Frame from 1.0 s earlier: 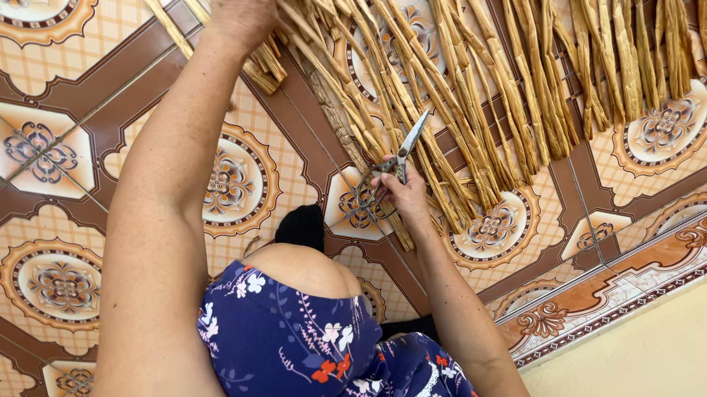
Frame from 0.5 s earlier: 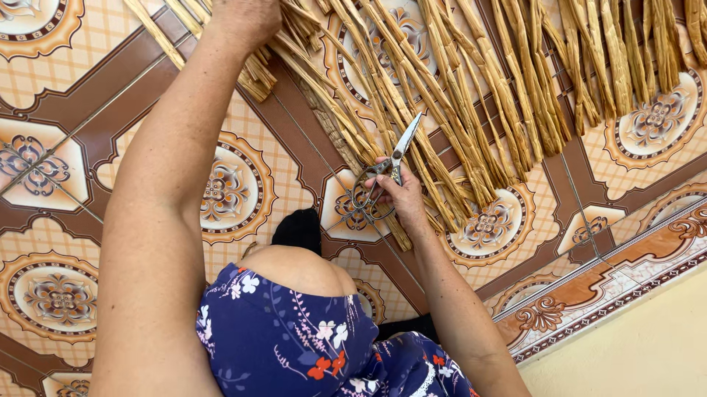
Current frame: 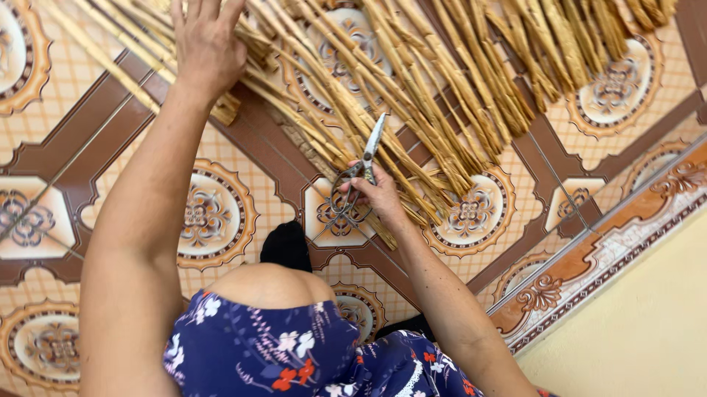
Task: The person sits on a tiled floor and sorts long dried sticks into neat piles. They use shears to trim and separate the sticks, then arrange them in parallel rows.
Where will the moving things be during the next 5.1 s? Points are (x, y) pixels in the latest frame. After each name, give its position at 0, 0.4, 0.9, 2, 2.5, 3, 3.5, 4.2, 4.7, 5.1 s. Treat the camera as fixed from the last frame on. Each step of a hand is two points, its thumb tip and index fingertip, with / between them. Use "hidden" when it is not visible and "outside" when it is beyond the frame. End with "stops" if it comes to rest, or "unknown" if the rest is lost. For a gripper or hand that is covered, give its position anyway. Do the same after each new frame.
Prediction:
metal shears: (362, 169) (368, 154) (443, 89) (570, 49) (601, 97) (592, 67) (581, 34) (511, 156) (466, 360) outside
left hand: (230, 36)/outside (274, 85)/(280, 76) (309, 279)/(297, 280) (569, 74)/(555, 47) outside unknown
right hand: (353, 178)/(349, 163) (360, 173)/(353, 152) (438, 124)/(432, 91) (565, 74)/(549, 59) (624, 61)/(596, 59) (541, 83)/(554, 66) (519, 125)/(581, 61) (496, 183)/(504, 145) (458, 369)/(450, 311) outside

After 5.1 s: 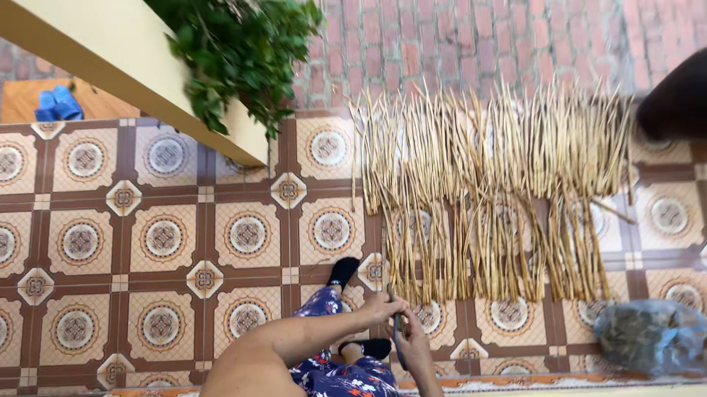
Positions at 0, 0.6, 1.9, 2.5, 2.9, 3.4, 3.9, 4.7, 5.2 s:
metal shears: (397, 322) (450, 346) (446, 381) (399, 307) (352, 278) (358, 280) (384, 283) (353, 280) (292, 285)
left hand: (410, 304)/(409, 309) (421, 318)/(425, 303) (395, 349)/(406, 340) (353, 304)/(367, 295) (306, 275)/(322, 270) (306, 278)/(323, 271) (333, 288)/(348, 283) (307, 301)/(323, 290) (239, 302)/(259, 289)
right hand: (388, 328)/(400, 308) (435, 345)/(448, 319) (436, 391)/(452, 358) (388, 327)/(399, 293) (342, 299)/(354, 265) (344, 291)/(354, 257) (377, 307)/(387, 273) (352, 309)/(354, 271) (287, 309)/(290, 271)

